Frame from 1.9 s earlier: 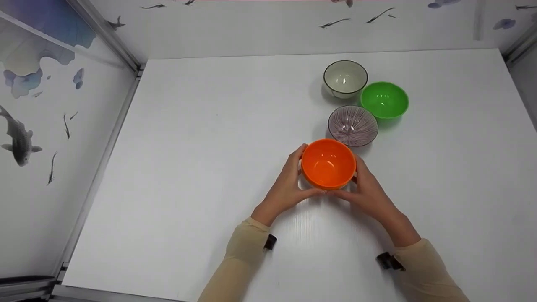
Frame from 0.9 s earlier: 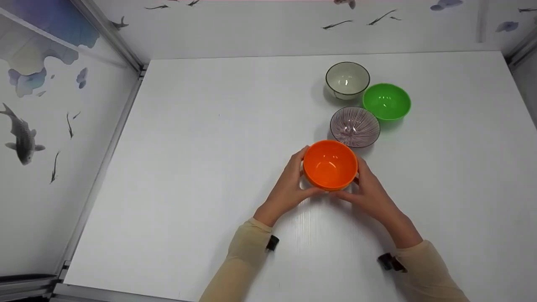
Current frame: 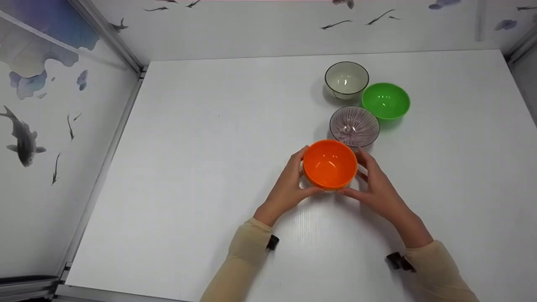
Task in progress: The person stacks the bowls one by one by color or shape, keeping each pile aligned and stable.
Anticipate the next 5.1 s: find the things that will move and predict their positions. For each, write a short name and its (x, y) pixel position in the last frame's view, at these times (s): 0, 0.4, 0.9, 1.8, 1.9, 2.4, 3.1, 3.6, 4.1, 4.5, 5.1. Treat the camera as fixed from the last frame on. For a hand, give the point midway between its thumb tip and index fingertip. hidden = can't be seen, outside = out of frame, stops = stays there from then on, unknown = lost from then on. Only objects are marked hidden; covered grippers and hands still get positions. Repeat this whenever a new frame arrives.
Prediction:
right hand: (349, 169) (352, 169) (355, 168) (363, 165) (364, 165) (367, 163) (369, 154) (371, 148) (370, 143) (369, 141) (368, 139)

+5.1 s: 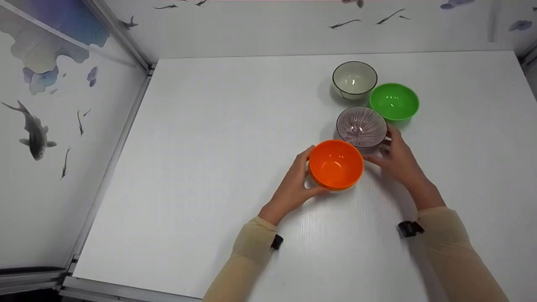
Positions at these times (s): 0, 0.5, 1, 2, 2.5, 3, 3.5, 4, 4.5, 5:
right hand: (375, 140) (375, 139) (374, 137) (378, 133) (379, 134) (377, 134) (378, 134) (380, 134) (383, 134) (388, 132)

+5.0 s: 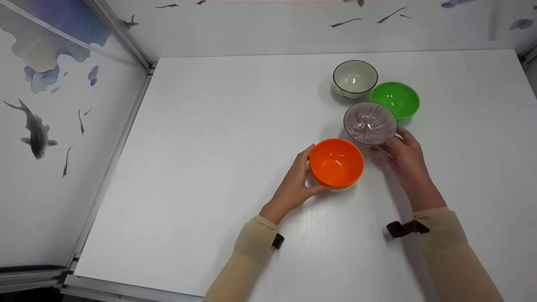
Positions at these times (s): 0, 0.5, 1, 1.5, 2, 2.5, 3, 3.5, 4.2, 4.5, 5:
purple striped bowl: (370, 123) (374, 120) (375, 120) (369, 125) (356, 137) (346, 149) (342, 153) (342, 155) (340, 157) stops
right hand: (389, 131) (393, 126) (395, 126) (392, 127) (379, 133) (368, 139) (364, 139) (362, 141) stops

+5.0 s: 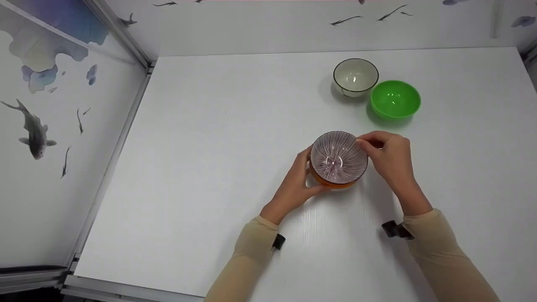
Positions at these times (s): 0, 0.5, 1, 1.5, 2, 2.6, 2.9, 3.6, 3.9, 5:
right hand: (360, 142) (359, 144) (359, 145) (359, 145) (360, 145) (360, 145) (360, 145) (366, 143) (371, 143) (380, 140)

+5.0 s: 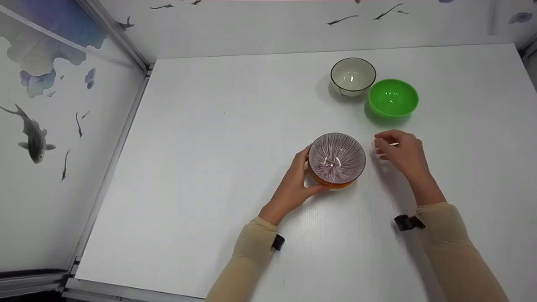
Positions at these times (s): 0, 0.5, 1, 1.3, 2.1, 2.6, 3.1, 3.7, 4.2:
right hand: (379, 139) (381, 137) (388, 131) (394, 128) (404, 118) (407, 114) stops

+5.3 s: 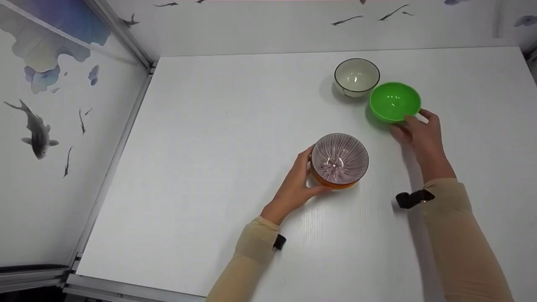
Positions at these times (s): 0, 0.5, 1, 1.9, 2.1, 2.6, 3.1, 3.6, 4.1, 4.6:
green plastic bowl: (395, 102) (396, 104) (396, 105) (389, 108) (387, 108) (383, 109) (380, 110) (377, 111) (376, 109) (372, 111)
right hand: (414, 114) (413, 117) (414, 116) (409, 118) (408, 117) (404, 117) (402, 118) (398, 118) stops

